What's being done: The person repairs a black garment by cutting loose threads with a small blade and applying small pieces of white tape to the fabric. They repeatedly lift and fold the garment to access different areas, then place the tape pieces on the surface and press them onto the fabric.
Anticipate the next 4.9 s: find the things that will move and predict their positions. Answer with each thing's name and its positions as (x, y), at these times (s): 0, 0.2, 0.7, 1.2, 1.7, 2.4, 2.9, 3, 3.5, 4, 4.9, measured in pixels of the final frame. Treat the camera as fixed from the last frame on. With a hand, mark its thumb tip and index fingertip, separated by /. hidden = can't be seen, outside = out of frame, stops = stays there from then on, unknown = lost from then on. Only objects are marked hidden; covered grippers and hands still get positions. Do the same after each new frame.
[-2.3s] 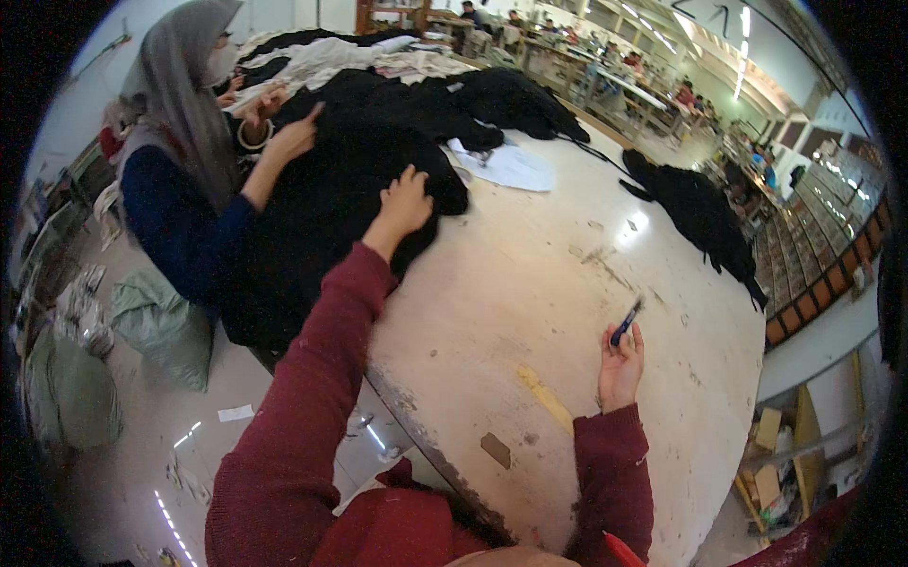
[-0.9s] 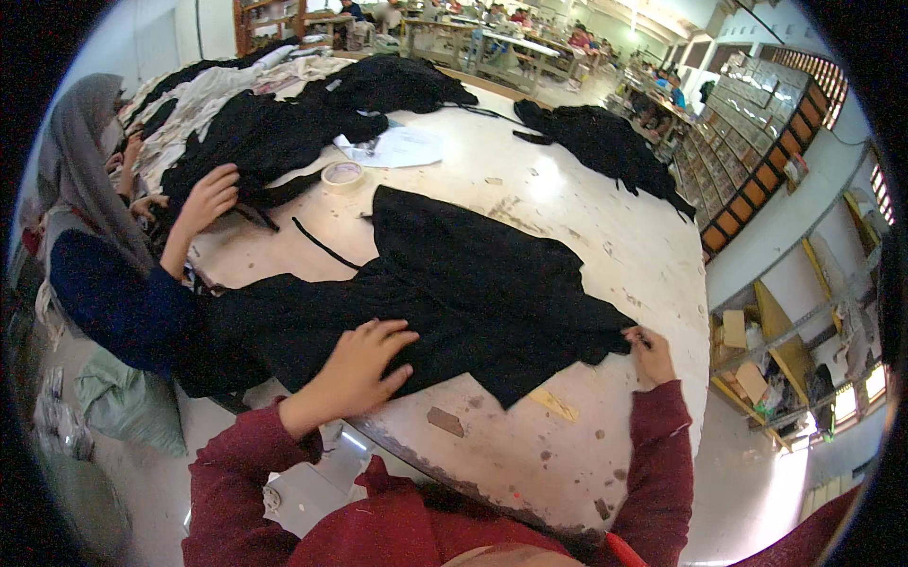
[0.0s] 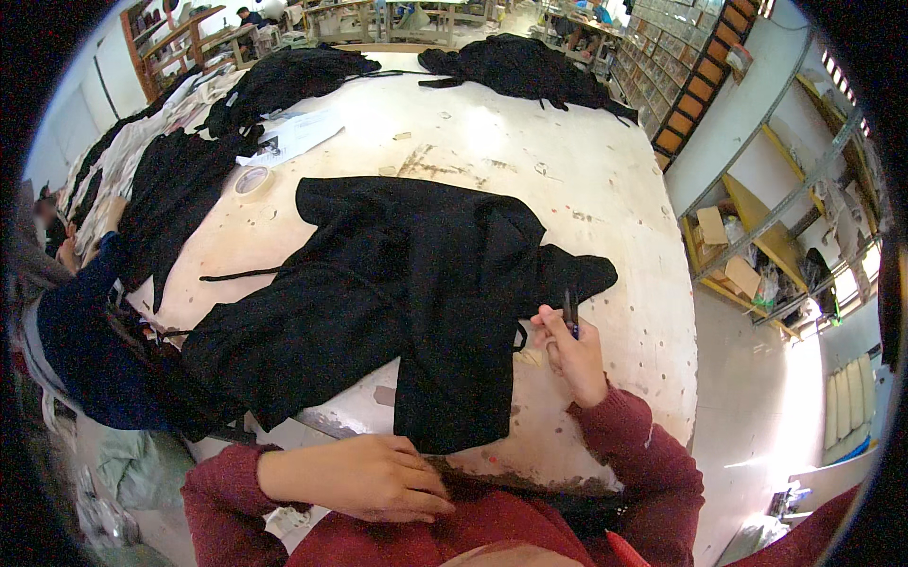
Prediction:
black garment: (411, 291) (425, 266) (452, 274) (457, 258) (455, 257) (451, 266) (410, 297) (403, 306) (382, 312) (394, 287) (412, 279)
blue-handled thread snips: (570, 312) (537, 337) (591, 316) (597, 327) (599, 326) (626, 278) (611, 329) (608, 341) (573, 411) (598, 373) (589, 385)
left hand: (434, 507)/(457, 494) (468, 332)/(475, 332) (515, 259)/(507, 273) (505, 303)/(499, 289) (500, 306)/(499, 291) (432, 184)/(429, 170) (505, 401)/(528, 389) (491, 406)/(521, 388) (490, 385)/(500, 333) (498, 337)/(472, 311) (499, 367)/(481, 311)
right hand: (546, 310)/(535, 327) (502, 338)/(510, 333) (553, 315)/(553, 320) (554, 318)/(554, 317) (553, 321)/(553, 319) (589, 279)/(585, 284) (574, 327)/(566, 309) (577, 333)/(566, 315) (522, 406)/(542, 378) (540, 370)/(551, 363) (536, 386)/(546, 364)

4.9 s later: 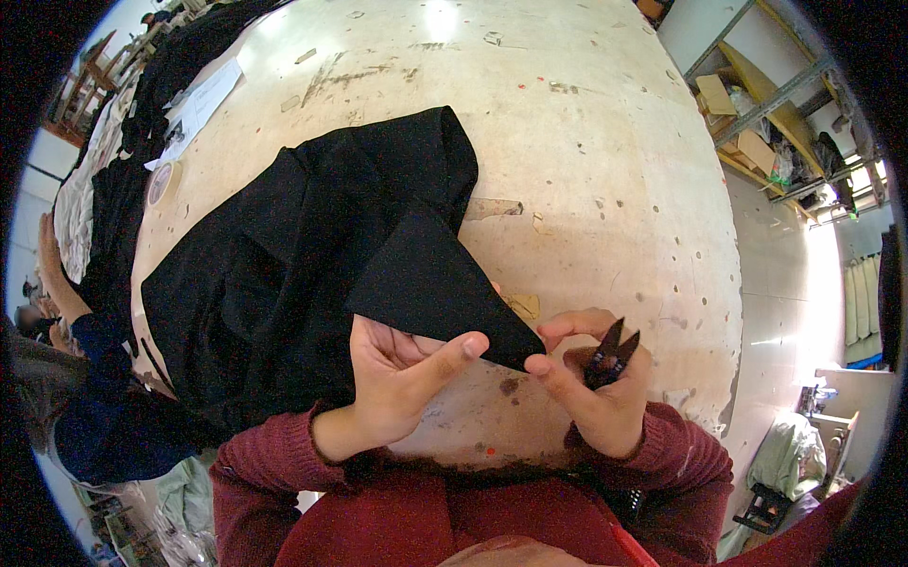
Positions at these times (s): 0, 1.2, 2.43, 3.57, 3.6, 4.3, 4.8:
black garment: (312, 255) (293, 267) (241, 274) (267, 254) (266, 251) (245, 279) (252, 274)
blue-handled thread snips: (610, 357) (573, 281) hidden (550, 302) stops
roll of white masking tape: (165, 183) (165, 183) (152, 173) (490, 240) (489, 234) (492, 250) (496, 250)
left hand: (471, 349)/(428, 267) (481, 335)/(439, 257) (440, 193)/(456, 177) (445, 289)/(475, 247) (445, 286)/(478, 244) (494, 310)/(493, 290) (499, 302)/(474, 283)
right hand: (530, 366)/(543, 328) (574, 288)/(583, 249) (149, 190)/(164, 158) (490, 306)/(533, 186) (491, 308)/(533, 183) (531, 260)/(532, 242) (537, 277)/(542, 284)

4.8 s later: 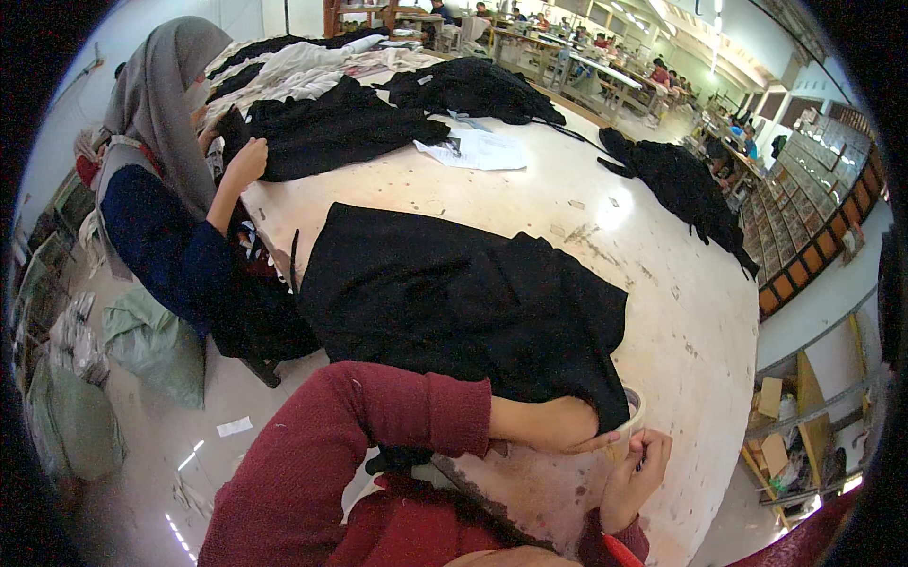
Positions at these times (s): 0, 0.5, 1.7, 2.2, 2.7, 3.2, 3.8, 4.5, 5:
black garment: (468, 305) (462, 304) (473, 303) (521, 321) (543, 319) (508, 312) (500, 312) (495, 307) (481, 329)
roll of white masking tape: (627, 412) (622, 409) (663, 412) (670, 406) stops
small piece of white tape: hidden hidden hidden (666, 427) (645, 442) (616, 443) (611, 441) (637, 427) hidden
left hand: (610, 440)/(593, 424) (604, 443)/(590, 428) (601, 359)/(594, 385) (613, 398)/(623, 334) (608, 411)/(620, 344) (609, 434)/(607, 416) (611, 432)/(615, 402) (615, 424)/(614, 410) (460, 405)/(481, 366)
right hand: (637, 437)/(633, 444) (614, 437)/(625, 429) (648, 440)/(693, 403) (665, 435)/(669, 421) (639, 449)/(693, 421) (613, 443)/(638, 428) (607, 445)/(611, 438) (639, 434)/(634, 434) (680, 420)/(677, 409)

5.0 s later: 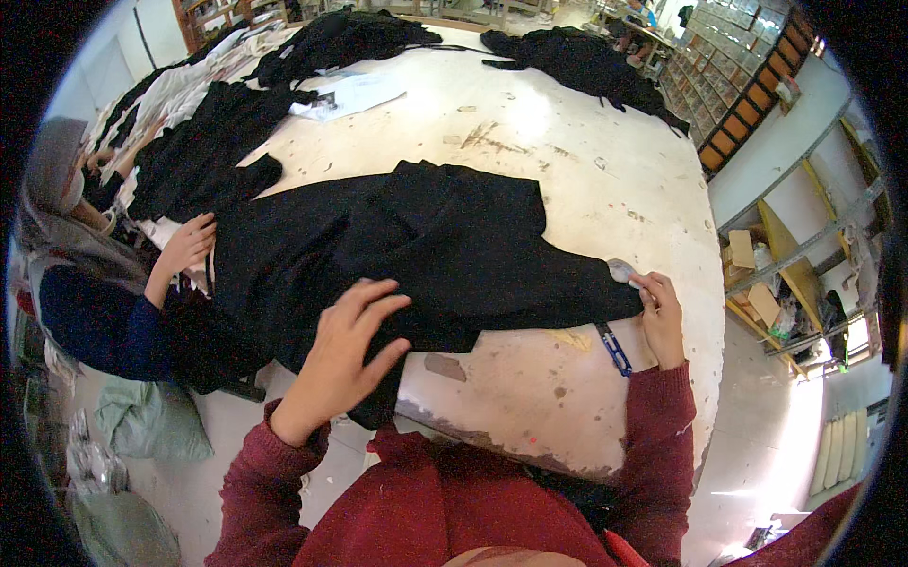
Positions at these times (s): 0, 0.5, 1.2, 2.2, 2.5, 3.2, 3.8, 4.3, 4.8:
black garment: (397, 262) (383, 265) (322, 339) (538, 201) (512, 211) (468, 371) (522, 373) (476, 320) (613, 198)
roll of white masking tape: (620, 272) (620, 272) (471, 133) hidden hidden hidden hidden (442, 126) (442, 126)
left hand: (398, 346)/(402, 299) (350, 294)/(319, 258) (173, 414)/(172, 363) unknown
right hand: (647, 290)/(640, 280) (601, 308)/(623, 265) (490, 155)/(491, 123) (823, 142)/(815, 125) (844, 145)/(831, 126) (585, 257)/(586, 256) (649, 315)/(647, 293) (671, 339)/(675, 317) unknown

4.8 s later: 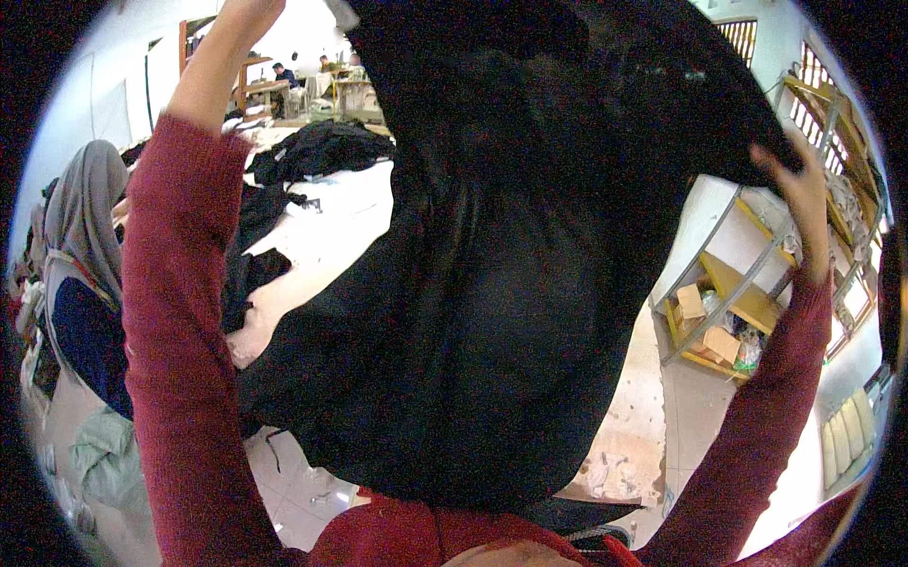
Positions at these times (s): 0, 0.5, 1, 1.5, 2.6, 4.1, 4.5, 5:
black garment: (511, 262) (464, 381) (437, 389) (420, 380) (405, 372) (477, 376) (473, 375) (498, 379)
left hand: outside (325, 365)/(336, 366) (328, 388)/(322, 375) (350, 417)/(355, 431) (349, 414)/(334, 388) (431, 441)/(437, 435) (423, 436)/(426, 434) (340, 368)/(347, 360)
right hand: (757, 153)/(766, 133) (637, 453)/(630, 432) (645, 464)/(642, 447) (483, 452)/(479, 436) (499, 440)/(502, 427) (506, 456)/(514, 428) (518, 460)/(526, 432) (522, 453)/(533, 429)

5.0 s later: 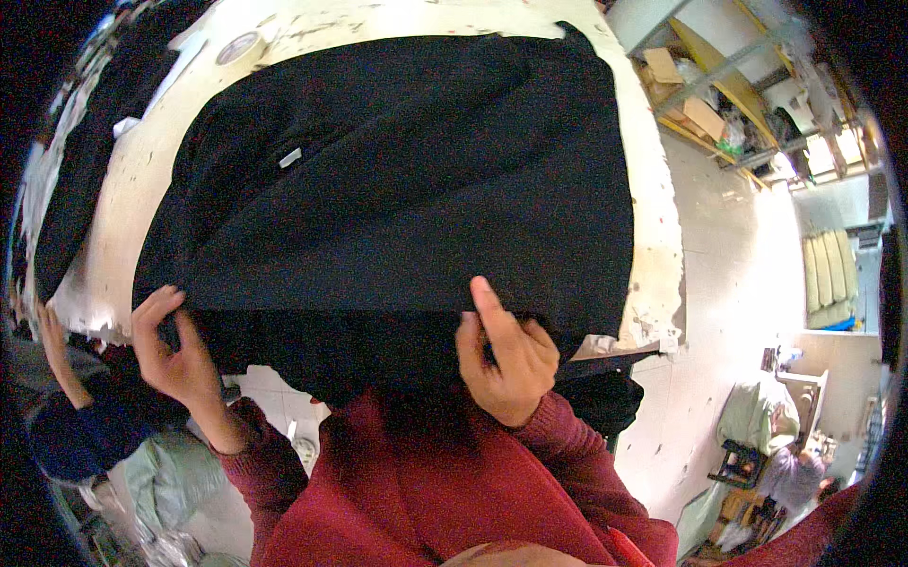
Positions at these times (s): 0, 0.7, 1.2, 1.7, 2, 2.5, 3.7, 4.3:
black garment: (397, 206) (401, 201) (362, 215) (357, 219) (344, 219) (360, 217) (350, 216) (337, 231)
left hand: (181, 303)/(176, 294) (372, 317)/(368, 321) (327, 341)/(318, 352) (312, 319)/(304, 319) (286, 284)/(305, 286) (218, 248)/(230, 247) (404, 369)/(411, 367) (373, 378)/(394, 383)
right hand: (475, 314)/(483, 279) (521, 311)/(522, 285) (523, 319)/(514, 308) (493, 315)/(495, 291) (490, 307)/(493, 307) (473, 352)/(482, 327) (463, 372)/(448, 361) (453, 384)/(453, 383)

